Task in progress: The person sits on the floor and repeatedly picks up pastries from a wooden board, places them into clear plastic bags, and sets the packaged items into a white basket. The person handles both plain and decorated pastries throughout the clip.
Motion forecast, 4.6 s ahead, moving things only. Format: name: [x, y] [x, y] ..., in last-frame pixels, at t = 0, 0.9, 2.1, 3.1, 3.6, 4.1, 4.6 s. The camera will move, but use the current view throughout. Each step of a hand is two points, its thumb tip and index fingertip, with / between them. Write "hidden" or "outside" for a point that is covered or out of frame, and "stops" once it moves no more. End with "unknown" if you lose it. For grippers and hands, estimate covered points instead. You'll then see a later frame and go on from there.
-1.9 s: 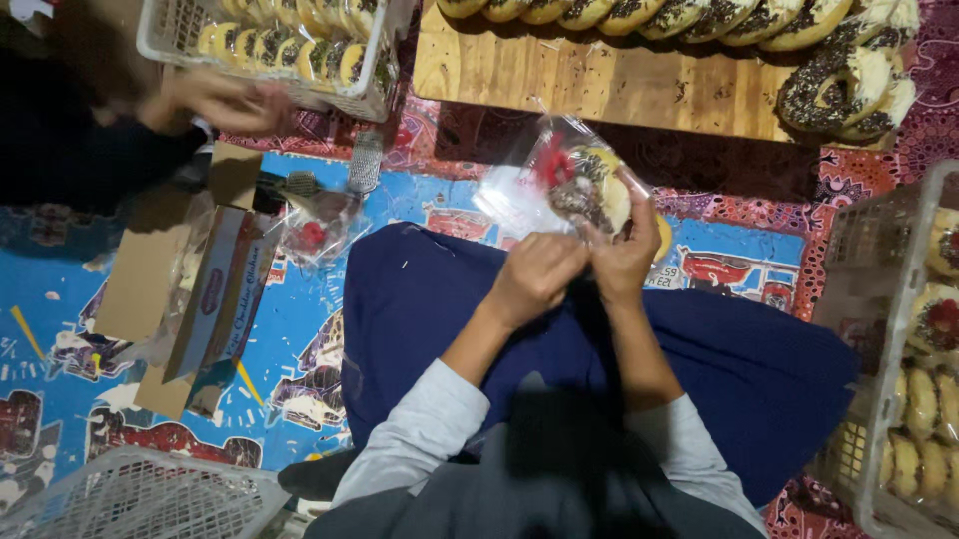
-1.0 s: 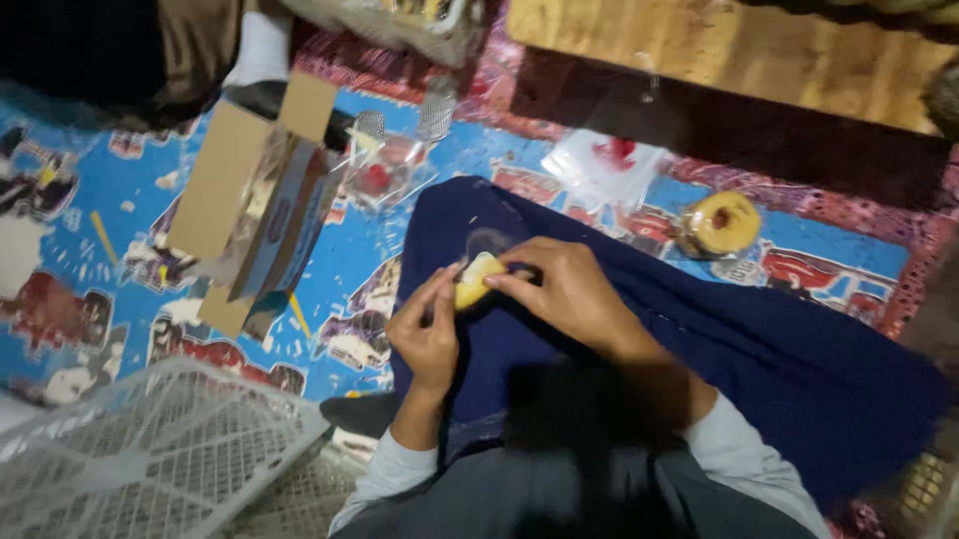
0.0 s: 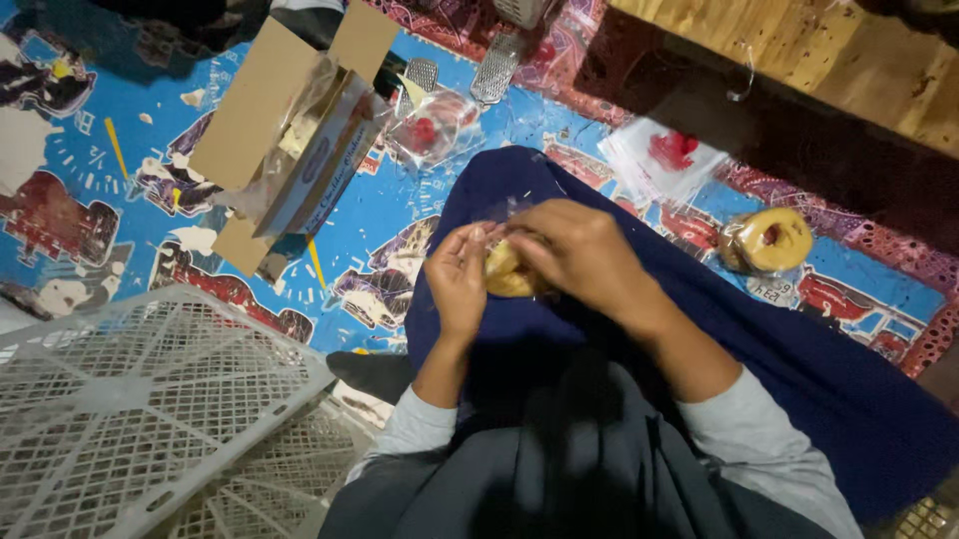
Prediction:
bagged chocolate and cheese donut: [506, 266] [502, 258] [546, 241] [811, 243] [859, 230] outside outside
bagged golden donut: [740, 250] [740, 250] [740, 250] [740, 250] [740, 250] [740, 250] [766, 232]
left hand: [480, 235]/[492, 229] [428, 230]/[446, 210] [486, 239]/[487, 260] [735, 235]/[714, 244] [776, 223]/[763, 223] outside [791, 259]/[823, 208]
right hand: [521, 237]/[521, 216] [529, 241]/[518, 226] [561, 232]/[572, 247] [793, 249]/[802, 232] [796, 225]/[815, 218] outside outside

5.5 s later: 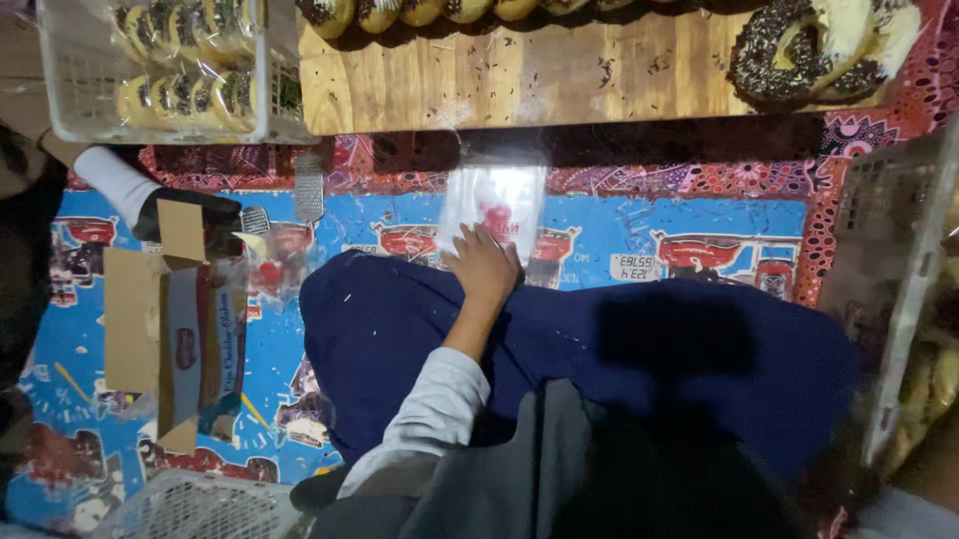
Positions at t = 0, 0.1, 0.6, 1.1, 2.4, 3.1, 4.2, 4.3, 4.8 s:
chocolate sprinkle and cheese donut: [794, 52] [794, 52] [794, 52] [794, 52] [624, 148] [400, 268] [306, 369] [320, 382] [294, 354]
clear plastic bag with red logo: [494, 210] [498, 205] [504, 208] [467, 192] [536, 77] [388, 258] [298, 361] [320, 375] [293, 354]
left hand: [511, 243]/[481, 223] [490, 216]/[482, 204] [489, 191]/[490, 180] [447, 169]/[428, 140] [480, 74]/[533, 41] [444, 345]/[420, 316] [293, 406]/[280, 385] [273, 397]/[254, 369] [275, 382]/[290, 384]
right hand: [720, 279]/[739, 214] [780, 242]/[819, 174] [540, 179]/[550, 158] [496, 186]/[499, 145] [593, 203]/[661, 117] [413, 293]/[426, 222] [360, 391]/[354, 345] [368, 367]/[362, 341] [345, 328]/[358, 332]

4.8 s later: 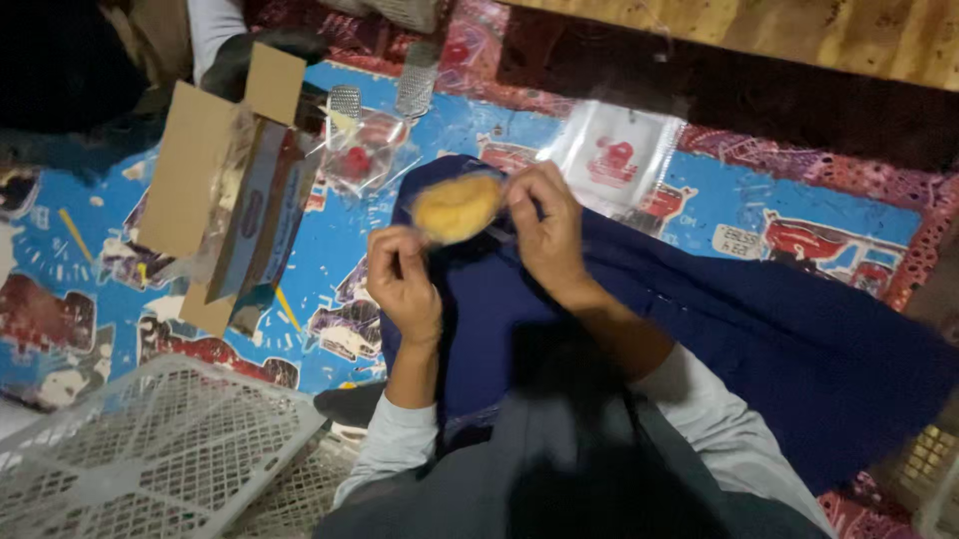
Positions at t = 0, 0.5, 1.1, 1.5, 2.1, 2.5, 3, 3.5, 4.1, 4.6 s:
chocolate sprinkle and cheese donut: [457, 207] [606, 186] [699, 191] stops
chocolate sprinkle and cheese donut: outside outside outside outside outside outside outside [871, 35] [714, 73] [482, 287]
clear plastic bag with red logo: [457, 207] [604, 187] [702, 192] stops
clear plastic bag with red logo: hidden hidden [609, 155] [622, 125] [727, 18] outside [818, 13] outside [711, 84] [486, 271]
left hand: [414, 240]/[423, 249] [589, 177]/[573, 180] [598, 132]/[607, 126] [608, 97]/[592, 47] [719, 104]/[671, 20] [751, 20]/outside outside outside [726, 194]/[755, 163] [443, 248]/[456, 243]
right hand: [513, 193]/[515, 205] [604, 179]/[622, 166] [658, 108]/[688, 100] [649, 104]/[650, 96] [724, 95]/[763, 28] [768, 107]/[811, 33] outside [813, 90]/[935, 4] [726, 110]/[762, 40] [490, 266]/[495, 258]

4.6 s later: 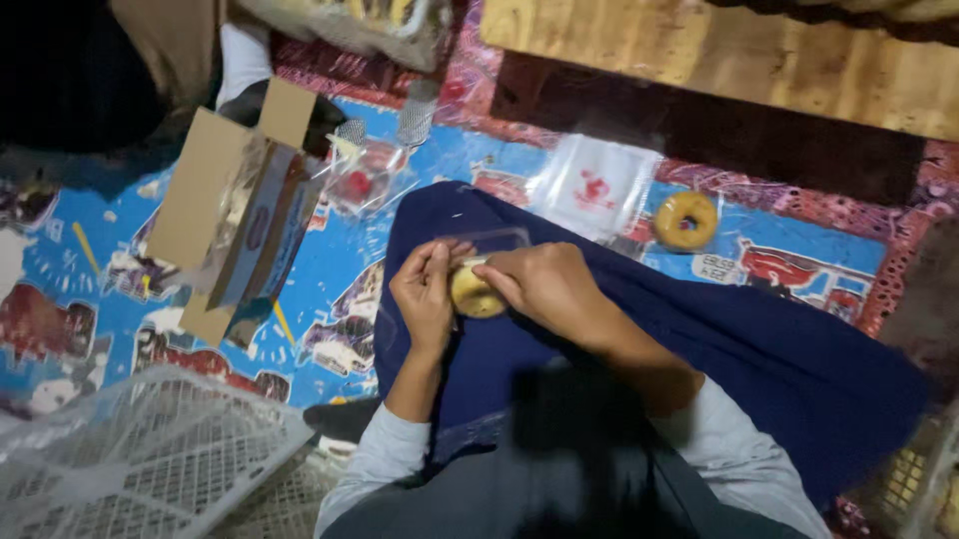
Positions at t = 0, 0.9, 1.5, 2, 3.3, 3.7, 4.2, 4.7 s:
chocolate sprinkle and cheese donut: [478, 287] [478, 280] [490, 231] [686, 198] hidden hidden [690, 200] [690, 200]
chocolate sprinkle and cheese donut: outside outside outside outside outside outside [500, 16] [520, 107]
clear plastic bag with red logo: [482, 273] [475, 271] [490, 231] [686, 197] hidden hidden hidden hidden
clear plastic bag with red logo: hidden hidden hidden [592, 173] [423, 57] [408, 37] outside [513, 80]
left hand: [442, 250]/[455, 245] [396, 235]/[455, 225] [459, 241]/[458, 254] [593, 151]/[597, 130] [397, 35]/[397, 23] [349, 39]/[383, 12] [505, 76]/[458, 18] [539, 195]/[532, 188]
right hand: [486, 267]/[492, 259] [501, 245]/[480, 236] [531, 240]/[532, 248] [708, 183]/[721, 174] outside outside [501, 58]/outside [499, 154]/[538, 71]

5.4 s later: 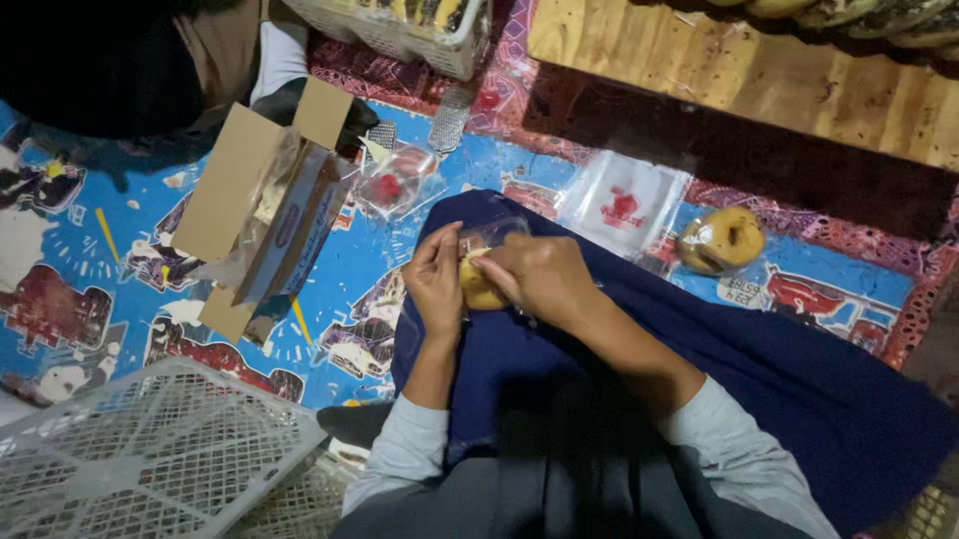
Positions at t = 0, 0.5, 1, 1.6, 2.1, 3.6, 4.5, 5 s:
chocolate sprinkle and cheese donut: [485, 277] [494, 279] [500, 285] [490, 302] [484, 250] [806, 239] stops
clear plastic bag with red logo: [491, 265] [498, 269] [496, 280] [491, 302] [484, 251] [806, 239] stops
clear plastic bag with red logo: hidden hidden hidden hidden hidden [663, 177] outside outside
left hand: [450, 236]/[455, 225] [450, 248]/[458, 241] [428, 255]/[458, 245] [451, 260]/[466, 270] [429, 240]/[440, 242] [660, 167]/[667, 158] [579, 79]/[597, 31] outside
right hand: [479, 263]/[493, 263] [564, 206]/[569, 180] [518, 247]/[497, 242] [542, 204]/[537, 185] [523, 224]/[527, 232] [674, 149]/[702, 130] [593, 83]/[610, 13] outside

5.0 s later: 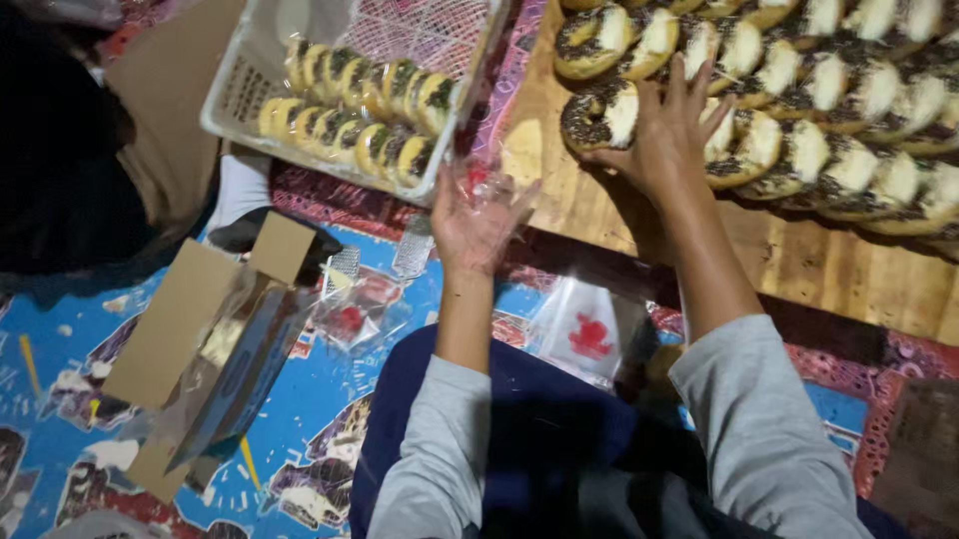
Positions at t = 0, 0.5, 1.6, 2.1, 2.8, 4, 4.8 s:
chocolate sprinkle and cheese donut: [773, 380] [773, 380] [773, 380] [773, 380] [773, 380] [794, 380] [947, 453]
chocolate sprinkle and cheese donut: [601, 117] [544, 245] [444, 454] [455, 444] [442, 418] [802, 360] [926, 399]
clear plastic bag with red logo: [482, 192] [514, 218] [439, 455] [448, 454] [438, 432] [814, 364] outside
left hand: [439, 171]/[466, 164] [477, 212]/[503, 181] [403, 429]/[410, 420] [410, 460]/[414, 444] [397, 423]/[406, 424] [822, 357]/[788, 329] [951, 479]/outside
right hand: [588, 158]/[651, 77] [532, 285]/[579, 222] [433, 460]/[442, 445] [514, 370]/[521, 345] [476, 411]/[476, 412] [825, 367]/[824, 384] outside/[889, 419]

